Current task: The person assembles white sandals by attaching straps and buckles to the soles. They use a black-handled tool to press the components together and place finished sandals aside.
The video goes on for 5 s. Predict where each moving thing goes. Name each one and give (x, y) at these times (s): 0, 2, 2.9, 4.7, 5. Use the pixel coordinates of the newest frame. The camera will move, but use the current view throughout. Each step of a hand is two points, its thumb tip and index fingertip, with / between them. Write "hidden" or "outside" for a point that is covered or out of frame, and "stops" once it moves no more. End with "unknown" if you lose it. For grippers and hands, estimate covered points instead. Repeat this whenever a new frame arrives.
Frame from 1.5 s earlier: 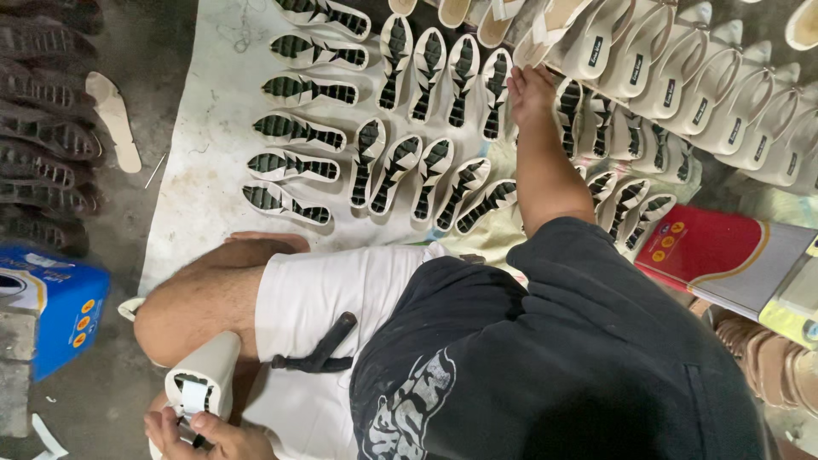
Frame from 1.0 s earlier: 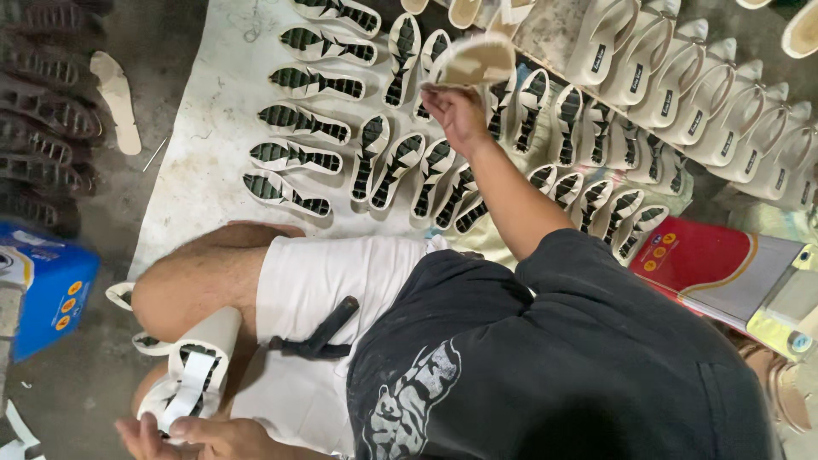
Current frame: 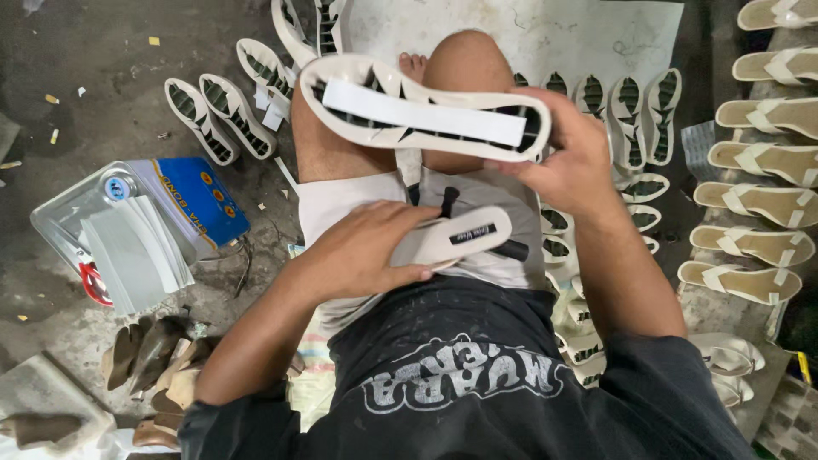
white wedge sole: (426, 112) (626, 130) (708, 27) outside outside
white strapped sandal upper with buckle: (441, 240) (419, 268) stops
right hand: (487, 161)/(513, 90) (622, 218)/(718, 183) (693, 179)/(676, 155) outside outside

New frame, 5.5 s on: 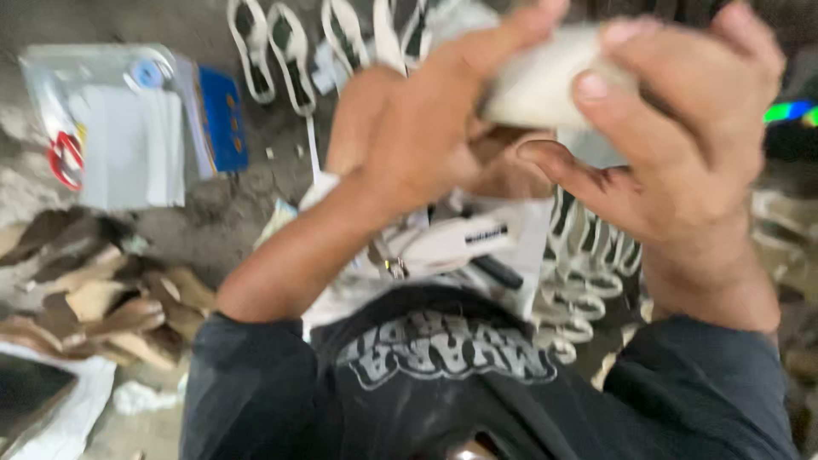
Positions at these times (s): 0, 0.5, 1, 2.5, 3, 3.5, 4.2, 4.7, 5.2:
white wedge sole: (550, 83) (470, 121) (467, 125) (470, 100) (477, 128) (469, 123) (516, 115) stops
white strapped sandal upper with buckle: (435, 249) (447, 232) (470, 270) hidden hidden outside (485, 226) (502, 247) (534, 287)
left hand: (515, 141)/(513, 40) (388, 148)/(363, 93) (443, 266)/(501, 254) (456, 174)/(408, 105) (456, 194)/(411, 120) (374, 168)/(383, 103) (490, 209)/(486, 175) (492, 249)/(495, 234) (505, 276)/(518, 228)
right hand: (541, 166)/(556, 127) (434, 286)/(445, 257) (497, 338)/(486, 323) unknown

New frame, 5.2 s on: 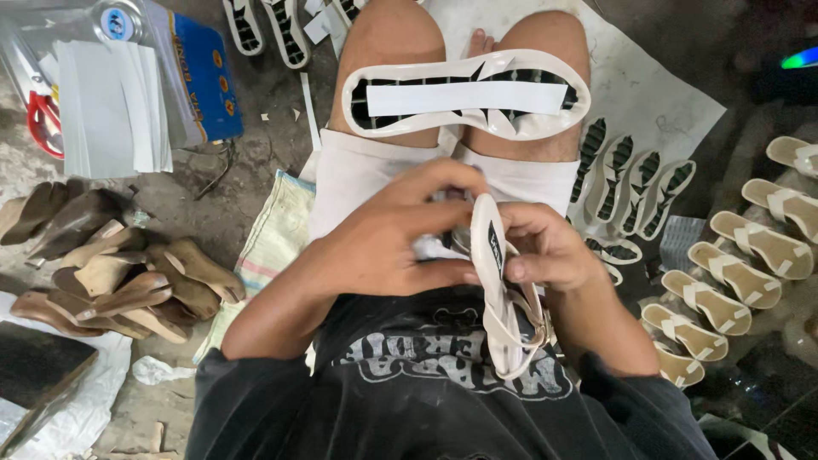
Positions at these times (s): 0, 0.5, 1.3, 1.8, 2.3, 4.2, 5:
white wedge sole: (465, 97) (423, 120) (423, 160) (437, 177) (443, 185) (467, 201) (467, 177)
white strapped sandal upper with buckle: (502, 284) (559, 254) (466, 230) (466, 229) (465, 231) (489, 214) (494, 200)
left hand: (470, 273)/(482, 219) (347, 77)/(323, 21) (376, 218)/(437, 121) (440, 210)/(440, 128) (451, 196)/(442, 138) (481, 278)/(437, 190) (484, 277)/(432, 186)
right hand: (521, 270)/(482, 235) (579, 226)/(573, 204) (492, 220)/(490, 188) (490, 224)/(489, 190) (486, 225)/(485, 192) (518, 162)/(516, 160) (514, 156)/(515, 142)

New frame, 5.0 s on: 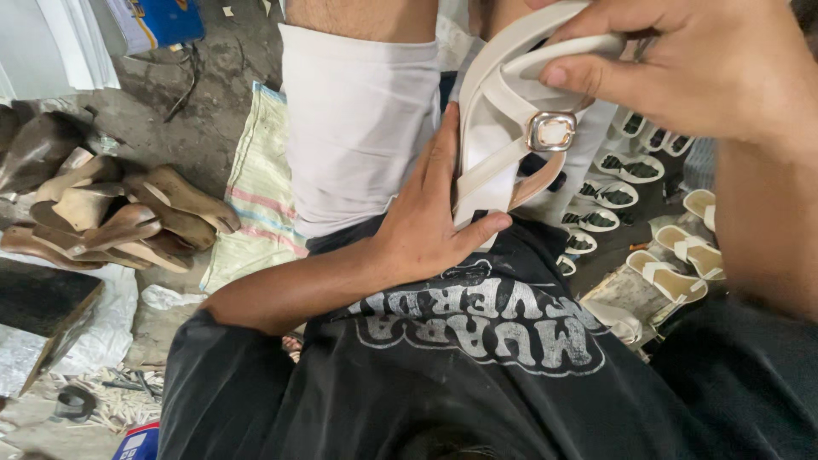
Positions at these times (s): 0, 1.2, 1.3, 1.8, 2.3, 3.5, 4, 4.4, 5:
white wedge sole: (492, 96) (522, 136) (528, 140) (559, 163) (567, 188) (551, 46) (566, 61) (604, 12) (601, 15)
white strapped sandal upper with buckle: (524, 128) (549, 170) (547, 174) (553, 213) (562, 245) (546, 45) (561, 63) outside (607, 1)
left hand: (505, 223)/(443, 109) (495, 148)/(491, 93) (494, 156)/(490, 100) (493, 193)/(493, 127) (494, 216)/(487, 147) (507, 9)/outside (546, 33)/outside (565, 43)/outside (570, 45)/outside
right hand: (558, 65)/(560, 44) (605, 111)/(672, 75) (618, 120)/(671, 98) (646, 178)/(693, 157) (667, 222)/(768, 182) (602, 80)/(612, 46) (613, 70)/(617, 32) (649, 64)/(645, 68) (640, 60)/(644, 63)

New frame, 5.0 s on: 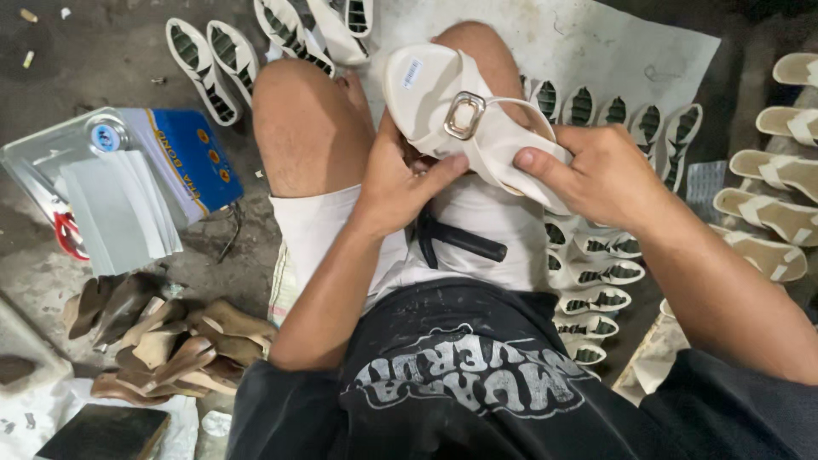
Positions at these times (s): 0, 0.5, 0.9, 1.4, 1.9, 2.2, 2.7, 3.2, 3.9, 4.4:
white wedge sole: (479, 134) (464, 134) (471, 150) (354, 253) (321, 245) (357, 245) (351, 239) (352, 235) (364, 231) (376, 177)
white strapped sandal upper with buckle: (479, 125) (463, 130) (471, 144) (389, 253) (351, 240) (381, 230) (373, 229) (375, 226) (392, 228) (401, 171)
black-handled hammer: (455, 239) (455, 239) (455, 239) (455, 239) (440, 208) (542, 206) (414, 207) (418, 191) (385, 122) (463, 226)
left hand: (459, 161)/(426, 93) (422, 103)/(410, 64) (334, 107)/(397, 87) (340, 155)/(332, 97) (299, 169)/(291, 144) (351, 146)/(353, 140) (356, 143)/(351, 143) (354, 138)/(355, 137) (407, 195)/(355, 132) (420, 220)/(386, 133)
right hand: (519, 155)/(536, 151) (516, 157)/(529, 138) (558, 149)/(552, 132) (446, 232)/(419, 197) (469, 226)/(444, 188) (522, 210)/(551, 164) (396, 209)/(402, 196) (400, 203)/(406, 191) (364, 142)/(360, 131) (432, 225)/(437, 201)

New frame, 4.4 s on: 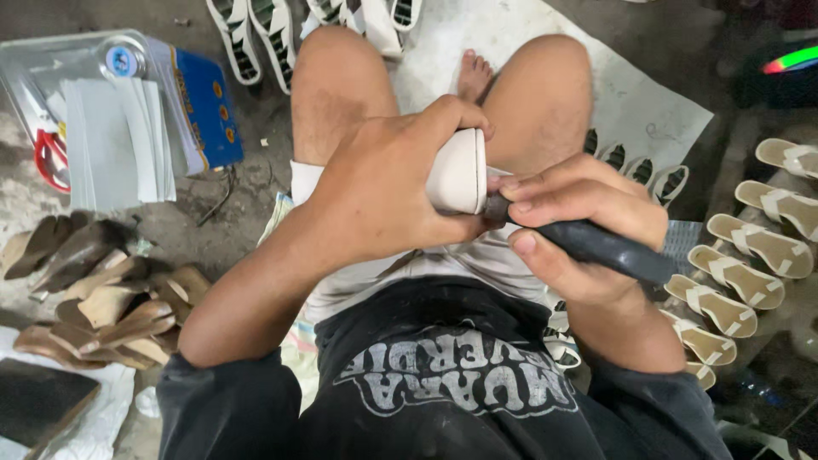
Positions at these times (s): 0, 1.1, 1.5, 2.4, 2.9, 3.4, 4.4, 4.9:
white wedge sole: (454, 172) (572, 157) (566, 147) (479, 214) (423, 203) (427, 211) (415, 213) (433, 212)
white strapped sandal upper with buckle: (482, 172) (618, 146) (608, 142) (511, 214) (458, 199) (462, 206) (453, 213) (472, 217)
black-handled hammer: (582, 240) (719, 336) (683, 327) (556, 344) (538, 305) (539, 283) (532, 276) (528, 275)
left hand: (486, 226)/(479, 132) (601, 223)/(635, 203) (583, 241)/(610, 225) (493, 259)/(493, 231) (464, 264)/(445, 221) (467, 274)/(449, 228) (459, 275)/(453, 250) (456, 290)/(433, 231)
right hand: (515, 233)/(524, 210) (631, 300)/(652, 291) (613, 304)/(627, 291) (511, 334)/(545, 306) (496, 295)/(502, 285) (488, 282)/(491, 269) stops

